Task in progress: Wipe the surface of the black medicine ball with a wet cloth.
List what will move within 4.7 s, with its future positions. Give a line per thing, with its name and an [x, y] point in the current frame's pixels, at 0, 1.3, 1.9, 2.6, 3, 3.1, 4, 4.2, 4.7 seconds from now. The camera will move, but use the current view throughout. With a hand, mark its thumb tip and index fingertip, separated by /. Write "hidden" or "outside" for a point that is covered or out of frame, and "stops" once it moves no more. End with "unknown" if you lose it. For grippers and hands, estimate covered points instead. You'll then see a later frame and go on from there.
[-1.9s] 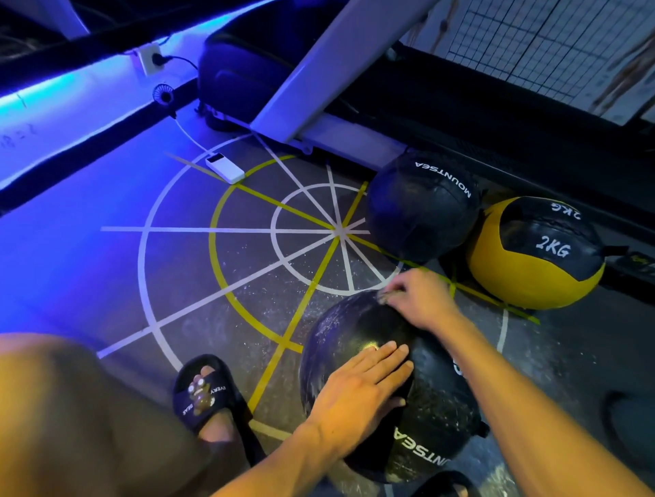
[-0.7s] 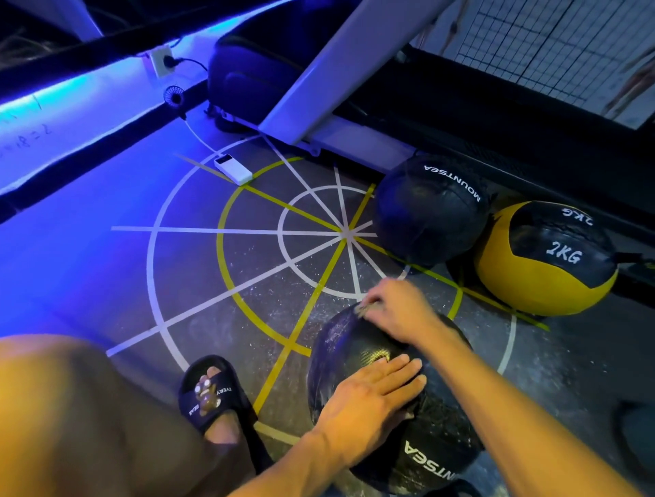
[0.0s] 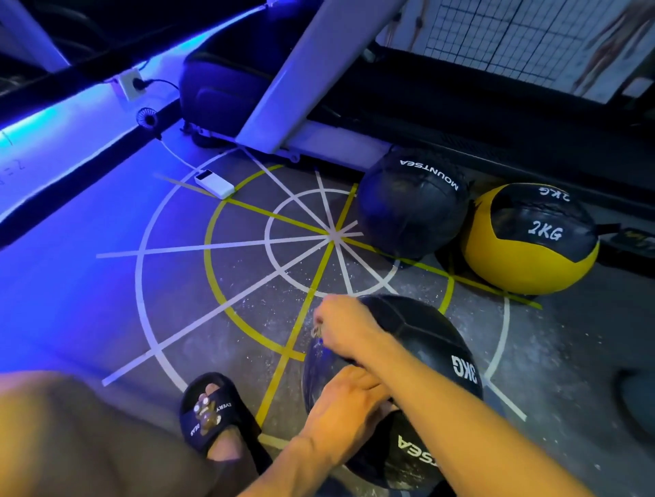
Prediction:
black 3KG medicine ball: [393, 391] [372, 416] [380, 415] [377, 406] [370, 403] [366, 401] [378, 403] [374, 400] [352, 389]
small grey cloth: [318, 328] [350, 331] [373, 312] [442, 341] [420, 320] [450, 346] [393, 310] [373, 334] [470, 372]
left hand: [390, 401]/[399, 392] [371, 398]/[377, 370] [375, 392]/[393, 367] [372, 382]/[386, 365] [345, 370]/[355, 352] [338, 368]/[349, 351] [354, 371]/[370, 353] [336, 363]/[358, 349] [344, 328]/[345, 306]
right hand: [323, 326]/[319, 325] [359, 325]/[351, 322] [368, 312]/[372, 319] [426, 325]/[433, 335] [415, 324]/[413, 330] [447, 331]/[442, 335] [401, 312]/[389, 303] [380, 354]/[363, 348] [477, 365]/[471, 368]

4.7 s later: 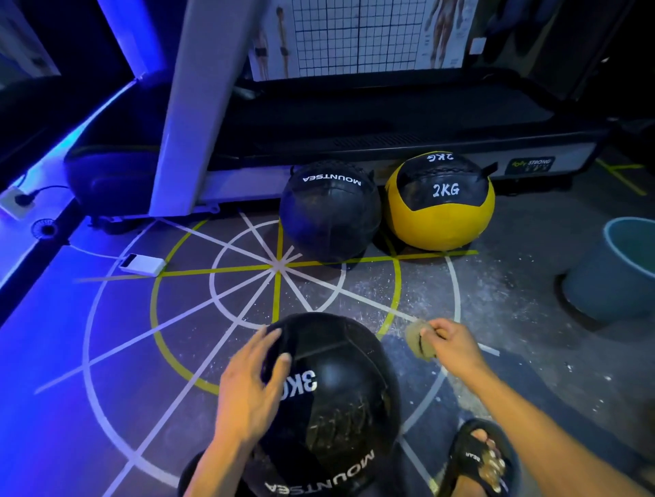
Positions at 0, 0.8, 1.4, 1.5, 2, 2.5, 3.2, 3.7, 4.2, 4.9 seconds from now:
black 3KG medicine ball: [315, 406] [316, 402] [316, 403] [317, 408] [322, 402] [316, 398] [318, 399] [316, 386] [313, 380] [308, 374]
small grey cloth: [420, 339] [331, 327] [292, 329] [296, 324] [326, 313] [369, 322] [363, 328] [386, 394] [364, 311] [369, 317]
left hand: [287, 354]/[284, 333] [309, 372]/[301, 340] [322, 379]/[314, 346] [324, 381]/[316, 347] [332, 379]/[324, 345] [312, 361]/[305, 330] [306, 350]/[302, 322] [302, 324]/[301, 304] [287, 326]/[287, 308] [278, 315]/[279, 300]
right hand: [424, 331]/[419, 335] [342, 331]/[329, 322] [299, 329]/[286, 333] [307, 318]/[293, 319] [330, 310]/[320, 310] [374, 322]/[361, 317] [361, 325]/[353, 323] [386, 399]/[381, 396] [366, 316]/[360, 313] [372, 322]/[366, 320]

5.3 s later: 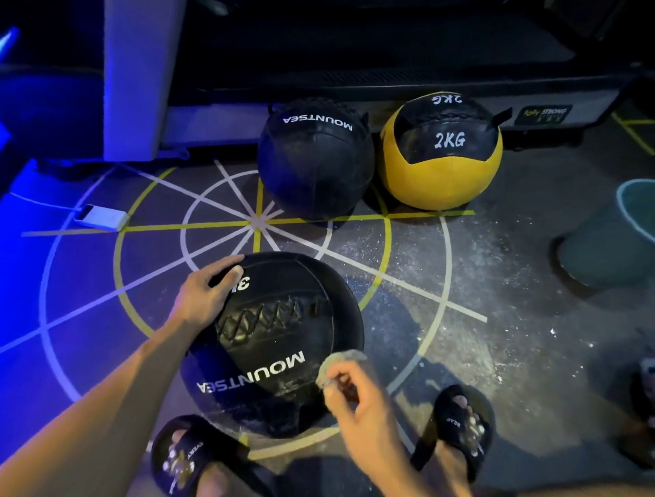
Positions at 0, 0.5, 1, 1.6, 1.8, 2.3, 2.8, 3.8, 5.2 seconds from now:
black 3KG medicine ball: [272, 344] [261, 345] [259, 347] [266, 335] [271, 333] [276, 322] [277, 314] [282, 312] [283, 312]
small grey cloth: [339, 369] [321, 314] [329, 323] [306, 342] [340, 314] [310, 315] [317, 303] [315, 303] [281, 300]
left hand: [240, 267]/[245, 255] [205, 273]/[208, 266] [221, 270]/[216, 264] [257, 305]/[245, 256] [270, 303]/[255, 256] [276, 278]/[256, 240] [277, 267]/[257, 235] [284, 264]/[262, 232] [252, 239]/[263, 234]
right hand: [334, 387]/[328, 383] [316, 318]/[310, 316] [327, 326]/[319, 320] [298, 363]/[291, 357] [338, 317]/[332, 315] [299, 336]/[289, 334] [314, 318]/[307, 317] [313, 312]/[307, 313] [305, 293]/[282, 290]

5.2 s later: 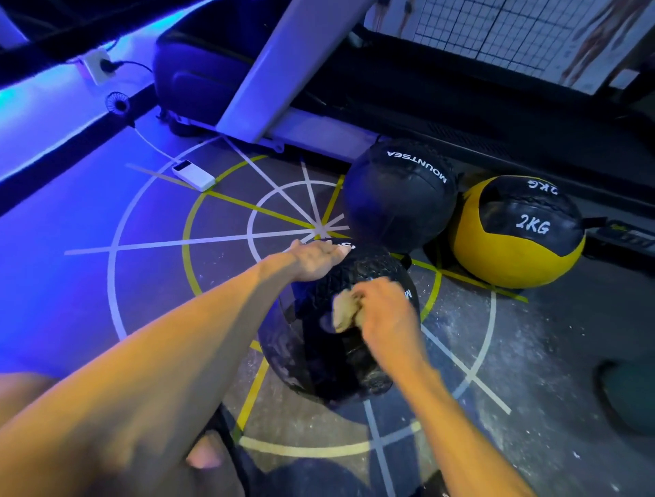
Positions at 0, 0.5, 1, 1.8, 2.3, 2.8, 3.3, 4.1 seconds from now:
black 3KG medicine ball: [338, 321] [339, 320] [334, 319] [329, 332] [345, 328] [331, 306] [293, 271] [240, 227]
small grey cloth: [346, 309] [418, 276] [331, 329] [424, 300] [416, 293] [409, 281] [372, 243] [304, 200]
left hand: [340, 246]/[345, 244] [343, 247]/[348, 247] [336, 250]/[338, 246] [327, 294]/[324, 259] [271, 335]/[298, 291] [292, 299]/[291, 275] [221, 243]/[232, 226] [197, 207]/[197, 187]
right hand: [369, 312]/[351, 301] [441, 273]/[438, 265] [335, 357]/[326, 359] [426, 275]/[409, 257] [417, 266]/[413, 276] [397, 249]/[401, 259] [363, 214]/[367, 227] [301, 187]/[302, 182]

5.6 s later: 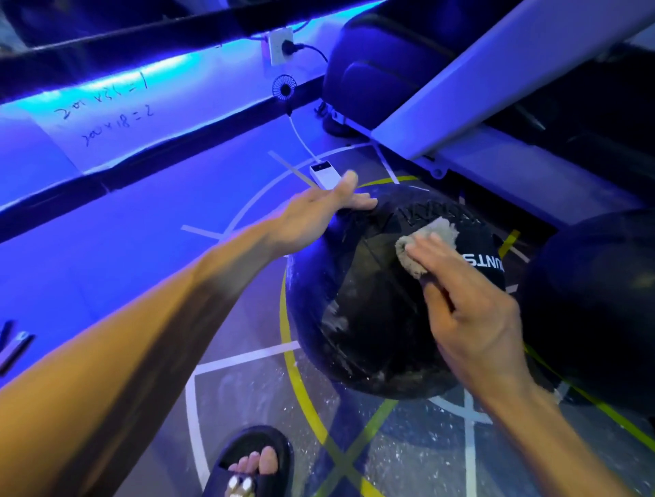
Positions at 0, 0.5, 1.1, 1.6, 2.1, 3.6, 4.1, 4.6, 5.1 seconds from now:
black 3KG medicine ball: [397, 291] [397, 288] [402, 289] [383, 277] [391, 281] [381, 287] [379, 285] stops
small grey cloth: [425, 246] [382, 219] [310, 324] [477, 313] [391, 312] [438, 289] [470, 291] [396, 331] [461, 324]
left hand: [356, 175]/[377, 204] [347, 156]/[381, 203] [347, 153]/[383, 200] [365, 240]/[340, 200] [371, 257]/[343, 204] [375, 269]/[371, 217] [385, 263]/[378, 212] [394, 252]/[387, 203] [392, 253]/[385, 205]
right hand: [437, 281]/[413, 248] [377, 261]/[356, 252] [313, 348]/[308, 360] [509, 322]/[514, 291] [391, 350]/[362, 327] [443, 330]/[434, 306] [464, 331]/[467, 311] [383, 368]/[368, 335] [491, 314]/[495, 293]

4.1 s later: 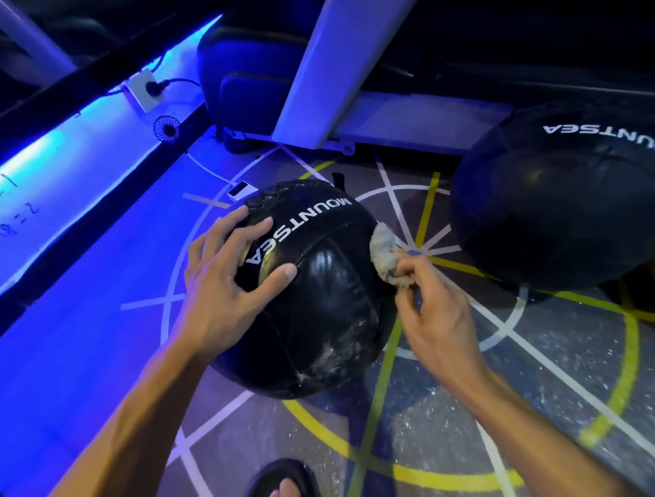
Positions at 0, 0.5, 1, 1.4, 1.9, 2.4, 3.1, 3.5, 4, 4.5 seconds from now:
small grey cloth: [387, 255] [334, 323] [386, 290] [373, 277] [332, 305] [355, 300] [315, 362] [357, 326] [369, 323] [371, 321]
left hand: [291, 268]/[272, 222] [296, 254]/[278, 209] [295, 256]/[277, 212] [297, 255]/[276, 212] [298, 251]/[279, 211] [296, 254]/[276, 212] [274, 264]/[258, 218] [268, 267]/[251, 221] [265, 271]/[248, 224] [267, 279]/[249, 231]
right hand: [398, 293]/[389, 275] [336, 363]/[310, 339] [408, 270]/[401, 250] [360, 281]/[373, 255] [334, 329]/[322, 306] [346, 328]/[342, 301] [320, 395]/[306, 387] [351, 357]/[354, 345] [359, 342]/[366, 329] [360, 344]/[364, 325]

